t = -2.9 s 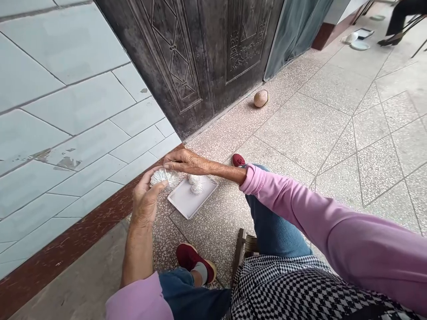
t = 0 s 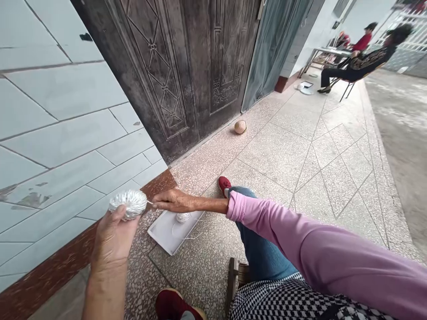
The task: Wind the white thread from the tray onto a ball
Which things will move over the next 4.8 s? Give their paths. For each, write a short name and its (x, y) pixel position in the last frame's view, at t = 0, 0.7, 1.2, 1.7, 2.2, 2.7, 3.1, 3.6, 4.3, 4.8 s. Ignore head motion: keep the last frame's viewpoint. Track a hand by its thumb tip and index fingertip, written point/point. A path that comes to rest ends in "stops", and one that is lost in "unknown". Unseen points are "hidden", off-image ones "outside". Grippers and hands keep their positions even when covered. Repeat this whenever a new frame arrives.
white thread ball: (128, 204) (140, 208) (148, 210) (129, 207) (116, 209) (125, 205) (124, 206) (135, 207) (116, 210) (136, 217)
right hand: (150, 212)/(157, 211) (149, 208)/(155, 209) (141, 199)/(146, 196) (142, 203)/(152, 201) (151, 209)/(157, 211) (158, 214)/(160, 219) (154, 218)/(158, 220) (143, 213)/(149, 214) (148, 232)/(158, 230) (138, 204)/(148, 207)

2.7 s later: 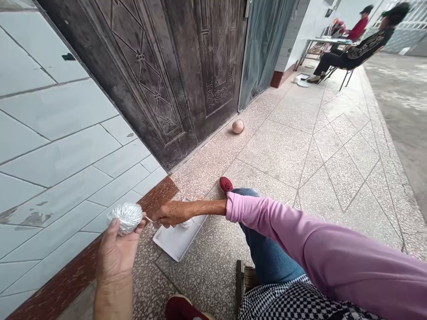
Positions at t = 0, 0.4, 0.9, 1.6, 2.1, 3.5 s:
white thread ball: (125, 218) (124, 219) (136, 218) (116, 223) (137, 228) (156, 228)
left hand: (124, 212)/(126, 210) (126, 212)/(120, 217) (149, 216)/(139, 213) (117, 218)/(114, 225) (142, 224)/(135, 219) (159, 230)/(155, 210)
right hand: (160, 223)/(161, 229) (156, 228)/(159, 230) (144, 224)/(150, 225) (150, 243)/(160, 240) (138, 215)/(148, 217) (138, 216)/(153, 214)

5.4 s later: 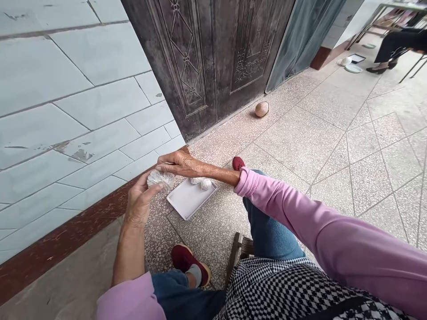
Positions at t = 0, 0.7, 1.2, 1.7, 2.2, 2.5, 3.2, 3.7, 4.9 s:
white thread ball: (160, 180) (140, 174) (165, 177) (146, 176) (160, 180) (152, 171) (160, 180) (160, 177) (156, 180)
left hand: (165, 179)/(157, 171) (142, 177)/(133, 177) (164, 180)/(157, 172) (147, 177)/(138, 174) (165, 183)/(154, 174) (153, 175)/(148, 168) (168, 187)/(155, 170) (173, 178)/(160, 169) (164, 180)/(155, 174)
right hand: (154, 172)/(165, 174) (160, 185)/(169, 186) (158, 161)/(168, 167) (161, 182)/(169, 184) (152, 169)/(168, 170) (157, 164)/(169, 168) (154, 173)/(167, 175) (155, 171)/(170, 171) (145, 172)/(166, 174)

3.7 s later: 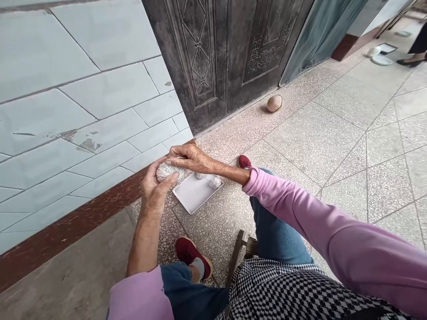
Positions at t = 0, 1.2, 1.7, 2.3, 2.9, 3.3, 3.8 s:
white thread ball: (168, 172) (163, 174) (158, 172) (154, 170) (172, 173) (144, 169) (180, 176)
left hand: (181, 173)/(168, 163) (172, 175)/(163, 168) (160, 172)/(155, 166) (166, 172)/(151, 163) (173, 176)/(168, 162) (156, 168)/(141, 166) (185, 174)/(181, 167)
right hand: (163, 165)/(178, 165) (153, 166)/(174, 168) (164, 165)/(176, 169) (156, 175)/(172, 178) (161, 156)/(176, 161) (158, 189)/(172, 187) (164, 162)/(182, 164)

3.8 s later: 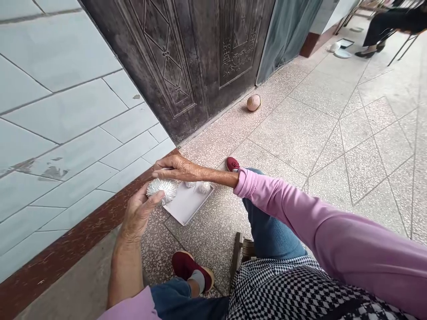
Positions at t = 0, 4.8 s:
white thread ball: (161, 190) (144, 187)
left hand: (166, 188)/(163, 180) (147, 181)/(139, 179)
right hand: (141, 179)/(162, 178) (128, 177)/(123, 178)

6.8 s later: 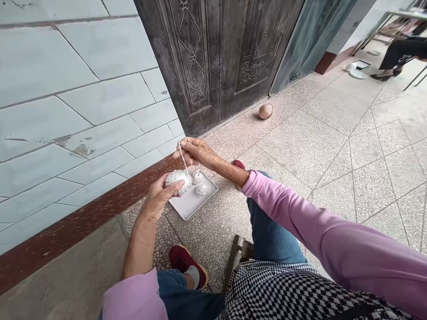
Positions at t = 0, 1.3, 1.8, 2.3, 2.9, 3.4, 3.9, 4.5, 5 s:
white thread ball: (178, 181) (158, 175) (165, 180) (173, 185) (155, 173) (162, 176) (179, 177) (150, 171) (176, 178)
left hand: (185, 180)/(180, 175) (163, 177)/(156, 168) unknown
right hand: (171, 140)/(178, 149) (160, 176)/(173, 179) (164, 186)/(172, 190) (159, 171)/(177, 173) (166, 175)/(175, 179) (166, 170)/(177, 175) (167, 162)/(182, 164) (166, 187)/(174, 190) (171, 161)/(179, 167)

